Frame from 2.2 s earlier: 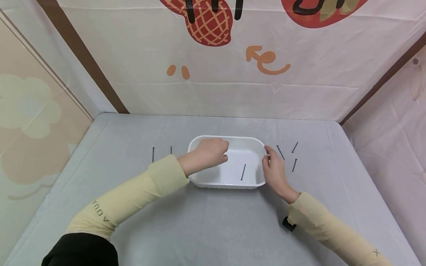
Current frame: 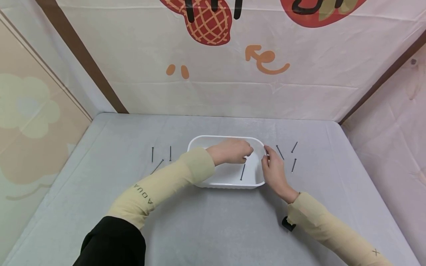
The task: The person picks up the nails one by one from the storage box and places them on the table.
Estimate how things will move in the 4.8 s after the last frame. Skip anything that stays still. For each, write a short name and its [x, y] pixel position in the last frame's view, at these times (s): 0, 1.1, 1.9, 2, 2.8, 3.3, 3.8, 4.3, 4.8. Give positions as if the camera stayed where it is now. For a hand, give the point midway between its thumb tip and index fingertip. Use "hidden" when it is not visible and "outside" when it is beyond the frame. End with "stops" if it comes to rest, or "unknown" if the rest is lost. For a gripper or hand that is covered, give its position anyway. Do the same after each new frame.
left hand: [236, 158] [239, 169] [235, 172] [234, 172] [235, 173] [235, 169] [234, 165] [232, 163] [229, 164]

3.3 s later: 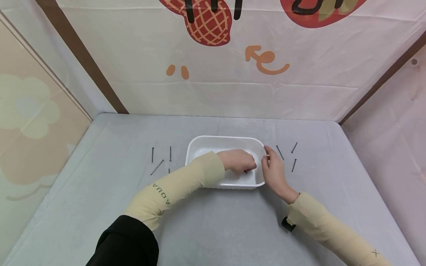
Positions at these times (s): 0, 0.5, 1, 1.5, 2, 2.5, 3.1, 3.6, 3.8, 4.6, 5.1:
black metal nail: [245, 171] [244, 167] [242, 165] [240, 166] [237, 165] [234, 164] [229, 164] [222, 164] [220, 163] [208, 160] [199, 158]
left hand: [235, 169] [234, 166] [232, 163] [229, 164] [227, 163] [222, 162] [215, 160] [208, 161] [207, 161] [196, 160] [187, 158]

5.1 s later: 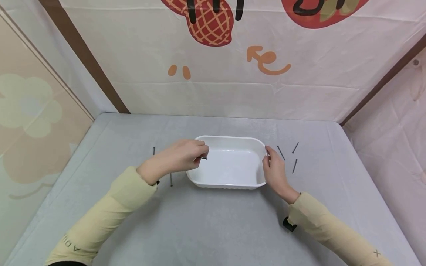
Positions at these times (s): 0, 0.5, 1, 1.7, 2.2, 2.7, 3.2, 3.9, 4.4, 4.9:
black metal nail: [200, 157] [188, 155] [176, 157] [162, 159] [154, 160] [148, 162] [143, 167] [140, 171] [141, 178] hidden
left hand: [188, 157] [178, 156] [167, 157] [155, 159] [148, 160] [143, 160] [137, 163] [134, 168] [132, 175] unknown

